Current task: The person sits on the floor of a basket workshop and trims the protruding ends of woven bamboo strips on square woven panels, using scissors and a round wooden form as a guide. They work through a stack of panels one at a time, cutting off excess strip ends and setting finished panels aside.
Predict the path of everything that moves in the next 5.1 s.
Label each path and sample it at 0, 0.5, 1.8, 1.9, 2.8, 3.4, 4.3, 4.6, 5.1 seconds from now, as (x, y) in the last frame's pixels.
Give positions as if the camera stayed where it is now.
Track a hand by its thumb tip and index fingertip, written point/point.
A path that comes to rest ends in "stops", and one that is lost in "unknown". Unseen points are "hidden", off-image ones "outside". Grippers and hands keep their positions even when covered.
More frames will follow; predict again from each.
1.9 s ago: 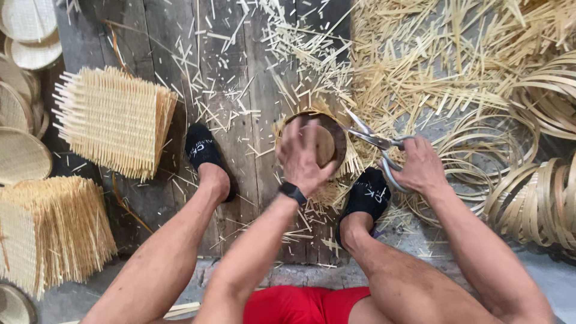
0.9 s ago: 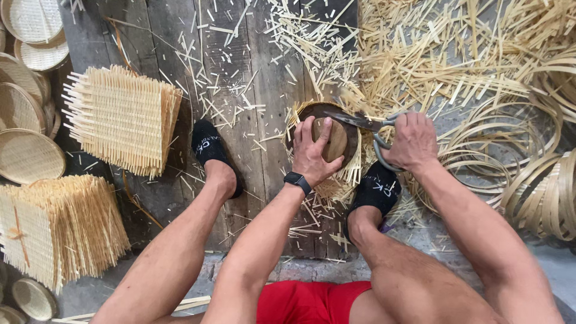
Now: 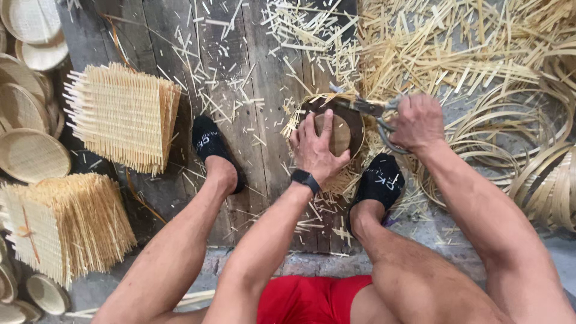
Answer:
large metal scissors: (376, 110) (386, 111) (393, 113) (410, 103) (434, 86) (434, 79) (394, 117) (381, 108) (390, 109)
round dark wooden form with knob: (329, 132) (327, 133) (328, 136) (328, 134) (334, 143) (333, 142) (327, 127) stops
left hand: (348, 153)/(330, 107) (341, 158)/(344, 118) (325, 166)/(343, 121) (337, 164)/(340, 115) (337, 121)/(332, 104) (349, 154)/(317, 116) (346, 144)/(335, 107) (342, 149)/(339, 111) (341, 160)/(341, 111)
right hand: (398, 117)/(411, 110) (398, 111)/(413, 113) (402, 115)/(421, 119) (409, 110)/(430, 115) (356, 124)/(361, 118) (421, 109)/(456, 86) (404, 120)/(417, 118) (405, 107)/(415, 109) (403, 110)/(416, 112)

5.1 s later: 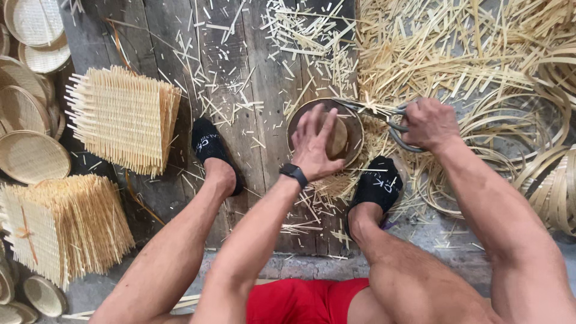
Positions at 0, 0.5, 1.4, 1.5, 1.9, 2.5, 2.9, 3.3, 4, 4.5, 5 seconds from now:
large metal scissors: (387, 113) (413, 100) (427, 93) stops
round dark wooden form with knob: (326, 134) (327, 137) (332, 147) (332, 147) (330, 146) (330, 133) (331, 142) (365, 142) (350, 135) (312, 125) (312, 128)
round woven bamboo tray: (326, 134) (327, 137) (333, 146) (332, 146) (331, 146) (332, 133) (324, 139) (315, 138) hidden hidden hidden
woven bamboo panel: (119, 120) (119, 120) (119, 120) (119, 120) (119, 120) (119, 120) (119, 120) (119, 120) (119, 120) (113, 113) (217, 77)
left hand: (338, 164)/(338, 115) (339, 163)/(345, 118) (328, 107)/(320, 104) (328, 105)/(320, 103) (300, 146)/(295, 143) (317, 165)/(317, 164) (300, 153)/(301, 139) (284, 136)/(287, 137) (323, 123)/(328, 128) (170, 117)/(125, 104) (234, 138)/(229, 114)
right hand: (400, 114)/(413, 116) (415, 116)/(426, 115) (359, 127)/(362, 130) (360, 126)/(365, 126) (361, 147)/(361, 146) (353, 152)/(353, 160) (340, 158)/(366, 117) (383, 141)/(370, 124) (385, 124)/(360, 126) (336, 142)/(331, 145) (368, 121)/(363, 114)

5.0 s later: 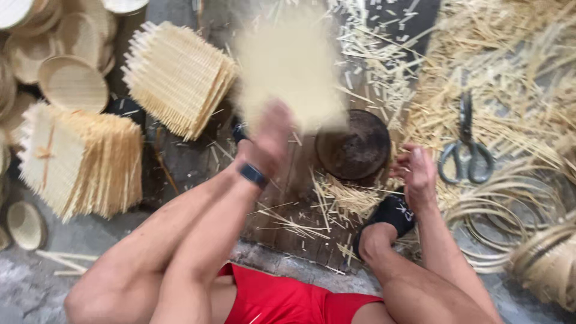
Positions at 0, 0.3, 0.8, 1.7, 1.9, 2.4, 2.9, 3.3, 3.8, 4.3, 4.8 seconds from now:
woven bamboo panel: (290, 72) (360, 142) (348, 150) (348, 160) stops
thin bamboo hoop: hidden hidden hidden outside outside (573, 236) (560, 230) (427, 300) (368, 243) (371, 190) (368, 191)
left hand: (281, 132)/(287, 109) (337, 180)/(336, 155) (311, 151)/(308, 144) (296, 126)/(293, 117) (311, 133)/(308, 120) (491, 228)/(505, 216) (492, 280)/(495, 263) (413, 214)/(410, 220) (327, 132)/(340, 179) (339, 123)/(340, 146) (350, 132)/(337, 146)
right hand: (410, 154)/(405, 146) (383, 159)/(391, 149) (394, 165)/(409, 157) outside outside outside (497, 254)/(503, 245) (435, 216)/(449, 210) (326, 171)/(345, 177) (458, 147)/(426, 153) (414, 154)/(430, 177)

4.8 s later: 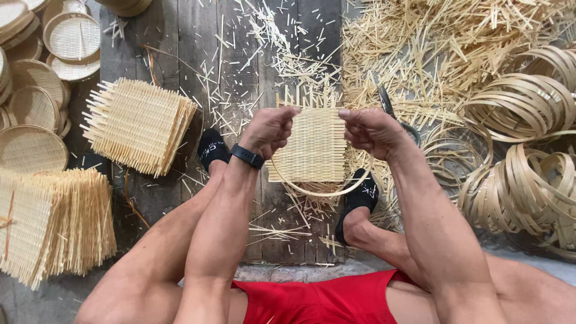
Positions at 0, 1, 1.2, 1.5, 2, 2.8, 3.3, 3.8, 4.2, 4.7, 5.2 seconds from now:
large metal scissors: (392, 119) (392, 119) (392, 119) (392, 119) (392, 119) (392, 119) (392, 119) (392, 119) (392, 119) (393, 126) (361, 150)
thin bamboo hoop: (321, 151) (306, 143) (306, 146) (306, 149) (305, 147) (310, 144) (306, 138) (309, 144) (315, 145) (311, 140) (313, 141)
left hand: (295, 110)/(288, 122) (277, 138)/(274, 130) (276, 143)/(273, 138) (275, 148)/(271, 144) (275, 148)/(272, 141) (307, 111)/(309, 106) (304, 108)/(306, 109) (310, 125)/(307, 114) (306, 169)/(315, 163) (329, 144)/(303, 117) (332, 156)/(309, 120)
right hand: (344, 112)/(361, 127) (336, 139)/(340, 132) (336, 142)/(340, 136) (335, 142)/(339, 137) (333, 139)/(337, 135) (296, 176)/(289, 144) (306, 110)/(305, 106) (353, 83)/(344, 94) (414, 140)/(416, 137) (387, 144)/(390, 140) (348, 153)/(351, 166)

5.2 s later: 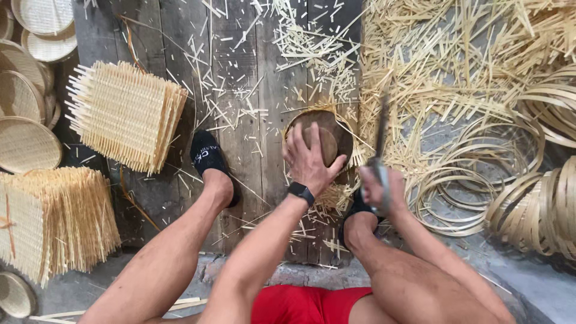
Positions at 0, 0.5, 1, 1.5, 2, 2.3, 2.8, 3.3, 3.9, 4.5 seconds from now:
large metal scissors: (377, 162) (377, 149) (374, 136) (365, 133) (371, 135) (376, 138) (370, 132) (361, 136) (371, 138) (368, 136)
round dark wooden form with knob: (319, 143) (322, 143) (324, 146) (322, 152) stops
woven bamboo panel: (320, 143) (324, 144) (324, 146) (322, 153) stops
left hand: (342, 161)/(314, 121) (340, 163)/(327, 126) (333, 169)/(332, 132) (322, 174)/(337, 140) (336, 167)/(319, 129) (335, 162)/(303, 128) (334, 166)/(322, 124) (317, 180)/(336, 140) (326, 180)/(335, 139) (336, 176)/(334, 134)
right hand: (360, 164)/(363, 177) (376, 167)/(403, 152) (380, 146)/(401, 143) (371, 150)/(393, 133) (381, 151)/(401, 135) (385, 145)/(398, 138) (378, 147)/(397, 131) (378, 147)/(393, 134) (381, 143)/(395, 138) (376, 150)/(395, 133)

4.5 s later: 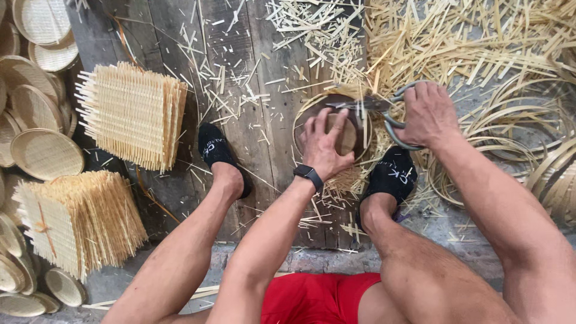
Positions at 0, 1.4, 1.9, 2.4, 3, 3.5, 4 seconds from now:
large metal scissors: (384, 106) (439, 80) (445, 80) stops
round dark wooden form with knob: (333, 131) (331, 134) (346, 141) (341, 141) (338, 127) (354, 130) (400, 121)
woven bamboo panel: (333, 131) (332, 132) (347, 137) (342, 139) (340, 126) (347, 114) (259, 35)
thin bamboo hoop: (333, 131) (332, 132) (347, 137) (342, 139) (340, 126) (347, 114) (259, 35)
left hand: (350, 154)/(344, 108) (320, 101)/(310, 92) (347, 98)/(339, 96) (311, 138)/(309, 134) (325, 153)/(328, 151) (324, 130)/(326, 113) (239, 79)/(250, 82)
right hand: (395, 121)/(417, 100) (428, 107)/(460, 86) (370, 120)/(376, 123) (370, 135)/(374, 133) (369, 143)/(368, 146) (355, 142)/(360, 116) (431, 121)/(407, 110)

